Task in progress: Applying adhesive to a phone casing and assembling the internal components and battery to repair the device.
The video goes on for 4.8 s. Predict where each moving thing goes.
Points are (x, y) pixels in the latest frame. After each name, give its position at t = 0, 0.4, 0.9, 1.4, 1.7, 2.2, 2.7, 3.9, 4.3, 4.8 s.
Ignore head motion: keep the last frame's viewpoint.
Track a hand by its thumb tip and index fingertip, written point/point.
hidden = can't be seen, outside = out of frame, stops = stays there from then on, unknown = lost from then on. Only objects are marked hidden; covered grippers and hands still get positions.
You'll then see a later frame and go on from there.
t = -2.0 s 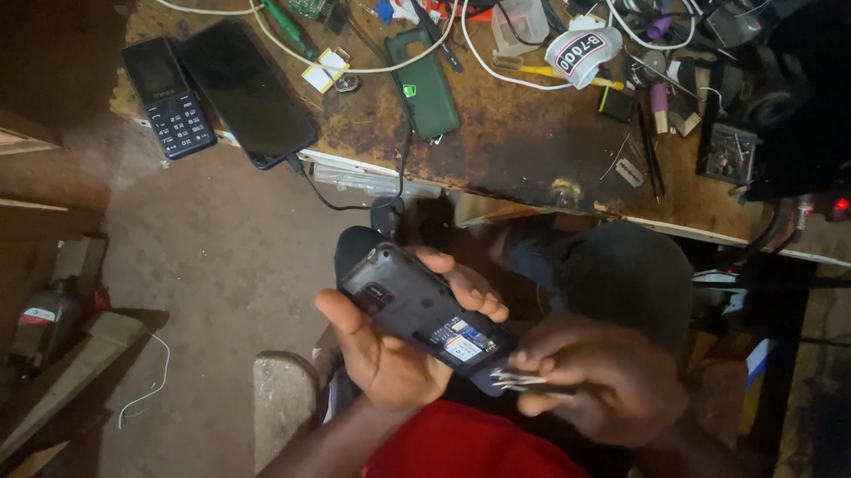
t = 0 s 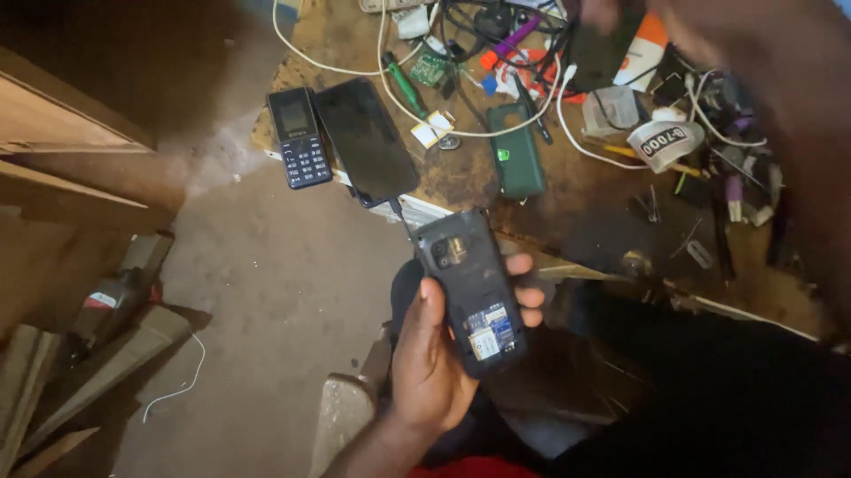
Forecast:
green keypad phone: (471, 292) (536, 349) (565, 374) (562, 362) (563, 365) (564, 365) (568, 364) (437, 286) (423, 260) (463, 269)
blue phone battery: hidden (634, 400) (764, 427) (712, 401) (681, 400) (671, 396) (670, 375) outside outside (737, 262)
left hand: (428, 282)/(497, 245) (495, 320)/(571, 322) (509, 329)/(611, 344) (499, 320)/(603, 337) (502, 320)/(612, 356) (505, 331)/(599, 331) (499, 341)/(596, 336) (383, 281)/(460, 234) (375, 258)/(434, 220) (424, 259)/(486, 235)
right hand: (630, 53)/(615, 55) (642, 431)/(620, 402) (786, 447)/(734, 392) (710, 401)/(671, 370) (675, 402)/(646, 372) (662, 403)/(644, 347) (678, 364)/(641, 319) outside outside (724, 244)/(704, 216)

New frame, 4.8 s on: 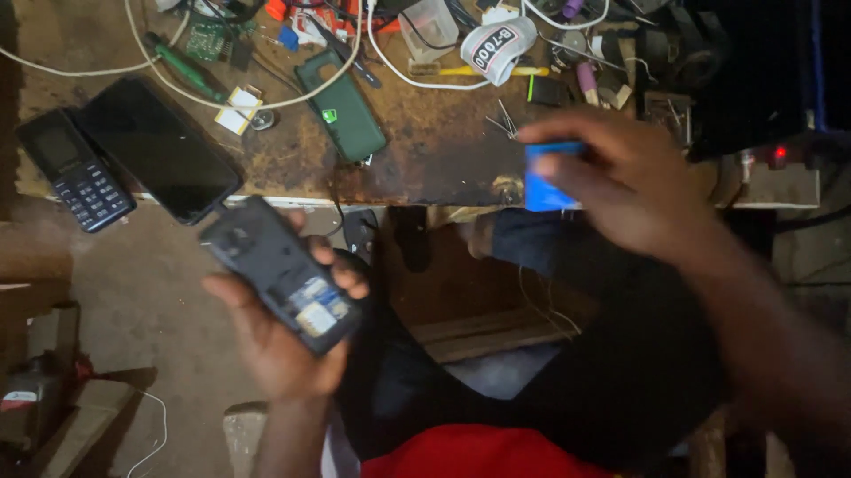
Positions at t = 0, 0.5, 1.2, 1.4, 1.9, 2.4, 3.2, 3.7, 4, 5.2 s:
green keypad phone: (281, 275) (372, 288) (364, 285) (365, 283) (369, 286) (366, 289) (362, 289) (361, 287) (363, 288) (365, 295)
blue phone battery: (553, 177) (459, 153) (458, 146) stops
left hand: (218, 283)/(303, 227) (322, 280)/(385, 241) (311, 281)/(376, 240) (315, 280)/(383, 247) (318, 281)/(384, 246) (321, 279)/(401, 255) (314, 284)/(399, 263) (313, 289)/(390, 249) (314, 290)/(393, 249) (334, 314)/(385, 268)
right hand: (545, 158)/(527, 131) (459, 136)/(445, 120) (402, 321)/(398, 299) (403, 314)/(395, 296) (409, 306)/(400, 288) (408, 315)/(403, 294) (408, 320)/(403, 301) (403, 323)/(395, 303) (402, 322)/(394, 305) (418, 312)/(407, 299)

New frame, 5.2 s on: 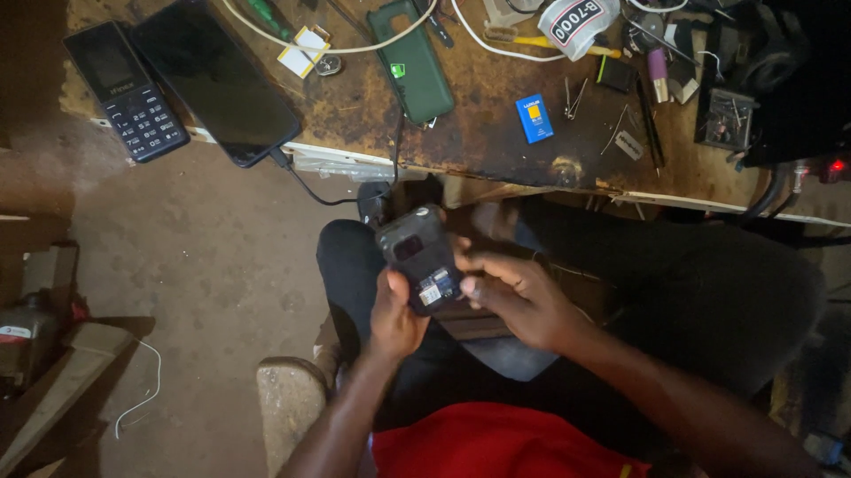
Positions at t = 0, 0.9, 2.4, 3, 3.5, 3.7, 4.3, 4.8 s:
green keypad phone: (422, 260) (424, 257) (430, 254) (413, 251) (428, 246) stops
blue phone battery: (535, 118) (531, 113) (444, 291) (430, 265) hidden hidden hidden hidden
left hand: (392, 276)/(442, 236) (380, 256)/(450, 214) (386, 231)/(452, 226) (383, 244)/(430, 223) (421, 246)/(424, 222) (422, 246)/(425, 222) (410, 247)/(435, 236) (404, 245)/(430, 228)
right hand: (468, 284)/(454, 271) (524, 136)/(542, 106) (436, 293)/(433, 274) (433, 292)/(436, 271) (455, 271)/(443, 260) (454, 269)/(446, 267) (454, 265)/(452, 272) (456, 261)/(454, 260)

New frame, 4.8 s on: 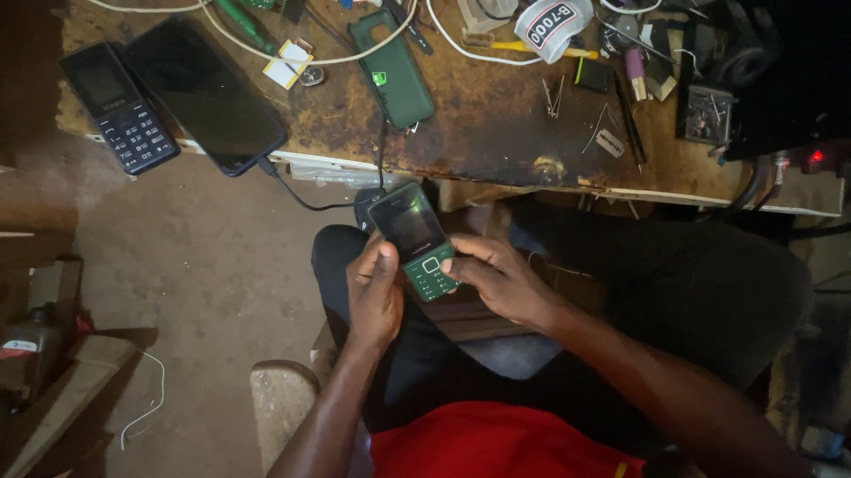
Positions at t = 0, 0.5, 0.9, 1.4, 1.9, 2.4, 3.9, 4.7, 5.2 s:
green keypad phone: (416, 242) (416, 242) (416, 242) (418, 242) (404, 268) (402, 268) (415, 242) stops
left hand: (388, 247)/(415, 230) (388, 244)/(411, 222) (389, 247)/(414, 229) (390, 249)/(415, 232) (381, 235)/(386, 249) (411, 247)/(399, 249) (403, 246)/(412, 225) (417, 252)/(417, 227) (415, 251)/(418, 226)
right hand: (439, 260)/(437, 259) (443, 259)/(437, 249) (443, 263)/(437, 250) (433, 266)/(424, 255) (416, 290)/(419, 292) (419, 289)/(417, 288) (437, 260)/(428, 254) (433, 265)/(430, 261) (430, 265)/(429, 260)

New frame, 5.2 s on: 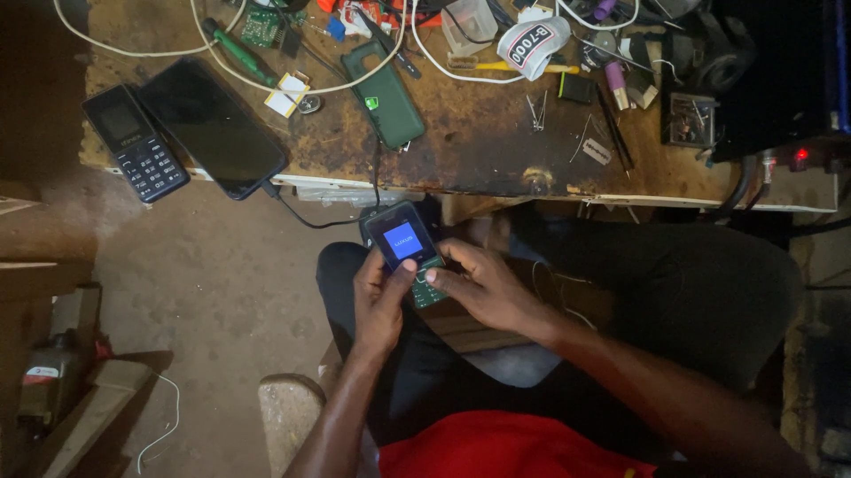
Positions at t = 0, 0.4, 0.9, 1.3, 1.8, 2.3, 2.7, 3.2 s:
right hand: (424, 274)/(424, 270) (427, 274)/(427, 271) (431, 270)/(430, 272) (431, 271)/(429, 272) (431, 270)/(429, 272) (577, 165)/(580, 153) (573, 191)/(576, 174) (568, 211)/(584, 169)

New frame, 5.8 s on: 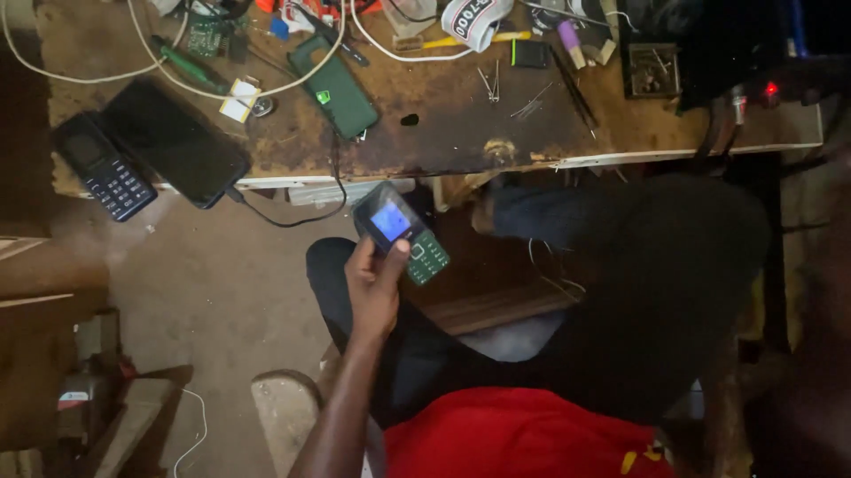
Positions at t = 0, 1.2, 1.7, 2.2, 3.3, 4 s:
green keypad phone: (402, 235) (422, 247) (428, 252) (433, 254) (420, 245) (401, 239)
left hand: (405, 243)/(399, 223) (404, 246)/(418, 263) (429, 258)/(431, 262) (429, 254)/(431, 252) (396, 251)/(422, 243) (367, 245)/(395, 223)
right hand: (759, 224)/(791, 138) (422, 204)/(436, 241) (402, 235)/(415, 200) (458, 184)/(441, 203) (412, 240)/(429, 215) (418, 236)/(412, 223)

